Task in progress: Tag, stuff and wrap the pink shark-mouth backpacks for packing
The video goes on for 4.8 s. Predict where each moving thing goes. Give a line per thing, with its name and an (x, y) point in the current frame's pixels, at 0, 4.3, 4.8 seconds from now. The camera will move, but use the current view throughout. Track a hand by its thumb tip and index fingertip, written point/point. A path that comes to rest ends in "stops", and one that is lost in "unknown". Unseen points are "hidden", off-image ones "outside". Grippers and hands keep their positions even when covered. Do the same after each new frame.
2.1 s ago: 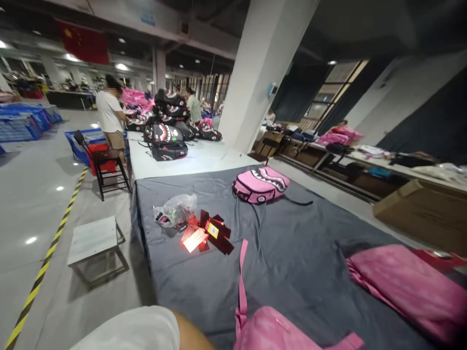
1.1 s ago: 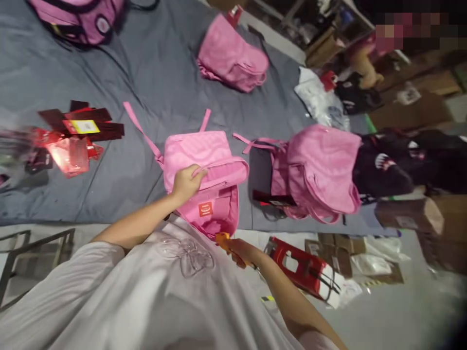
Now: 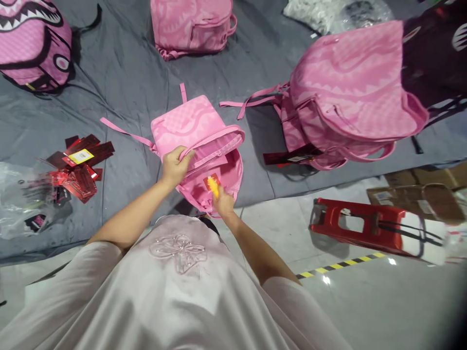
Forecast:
pink checkered backpack with black-and-white shark mouth: (33, 41) (33, 41) (42, 60)
left hand: (191, 150)/(187, 159) (65, 100)/(54, 94) (91, 95)/(92, 97)

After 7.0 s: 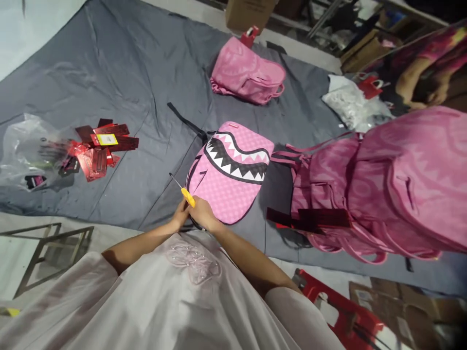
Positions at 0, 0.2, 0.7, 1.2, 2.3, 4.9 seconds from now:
pink checkered backpack with black-and-white shark mouth: (230, 173) (219, 170) (215, 175) (220, 174) (239, 170) (204, 171)
yellow air blow gun: (188, 197) (190, 192) (202, 199) (213, 206) (238, 224) (243, 164)
left hand: (192, 206)/(187, 194) (192, 210)/(185, 194) (192, 208)/(197, 204) (185, 194)/(186, 195) (197, 194)/(194, 188) (196, 190)/(190, 177)
right hand: (191, 210)/(188, 205) (187, 206)/(185, 203) (191, 205)/(196, 202) (204, 210)/(205, 209) (228, 216)/(231, 219) (243, 163)/(248, 169)

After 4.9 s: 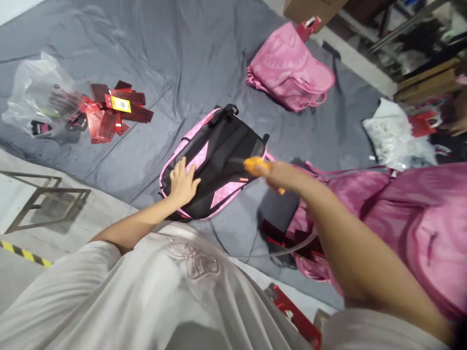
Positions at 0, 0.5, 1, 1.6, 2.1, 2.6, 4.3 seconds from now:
yellow air blow gun: (256, 166) (276, 215) (293, 187) (222, 230) (216, 229) (216, 217) (194, 237)
left hand: (198, 180)/(196, 166) (211, 187)/(214, 189) (222, 205)/(228, 190) (174, 166)/(175, 171) (186, 165)/(196, 179) (179, 160)/(191, 176) (199, 201)/(219, 199)
right hand: (257, 165)/(259, 173) (285, 211)/(286, 225) (291, 190)/(293, 193) (221, 237)/(222, 240) (210, 232)/(214, 236) (212, 218)/(216, 223) (199, 235)/(204, 233)

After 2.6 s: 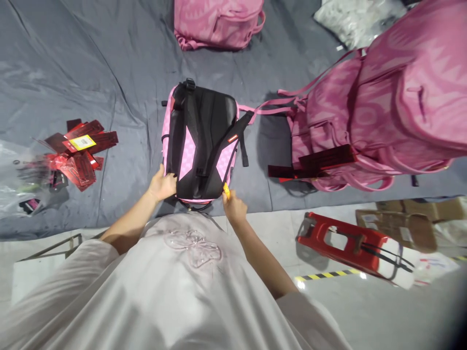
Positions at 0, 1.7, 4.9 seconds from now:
pink checkered backpack with black-and-white shark mouth: (201, 144) (193, 138) (186, 154)
yellow air blow gun: (226, 191) (215, 219) (240, 219)
left hand: (164, 163)/(183, 170) (203, 186)/(218, 174) (187, 139)/(180, 157)
right hand: (224, 193)/(229, 195) (218, 215)/(222, 210) (236, 215)/(245, 224)

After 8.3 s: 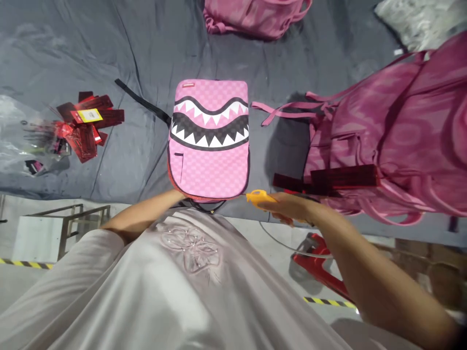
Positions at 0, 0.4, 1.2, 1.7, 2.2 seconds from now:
pink checkered backpack with black-and-white shark mouth: hidden hidden hidden (215, 149) (204, 154)
yellow air blow gun: hidden (233, 225) (202, 231) (215, 230) (179, 233)

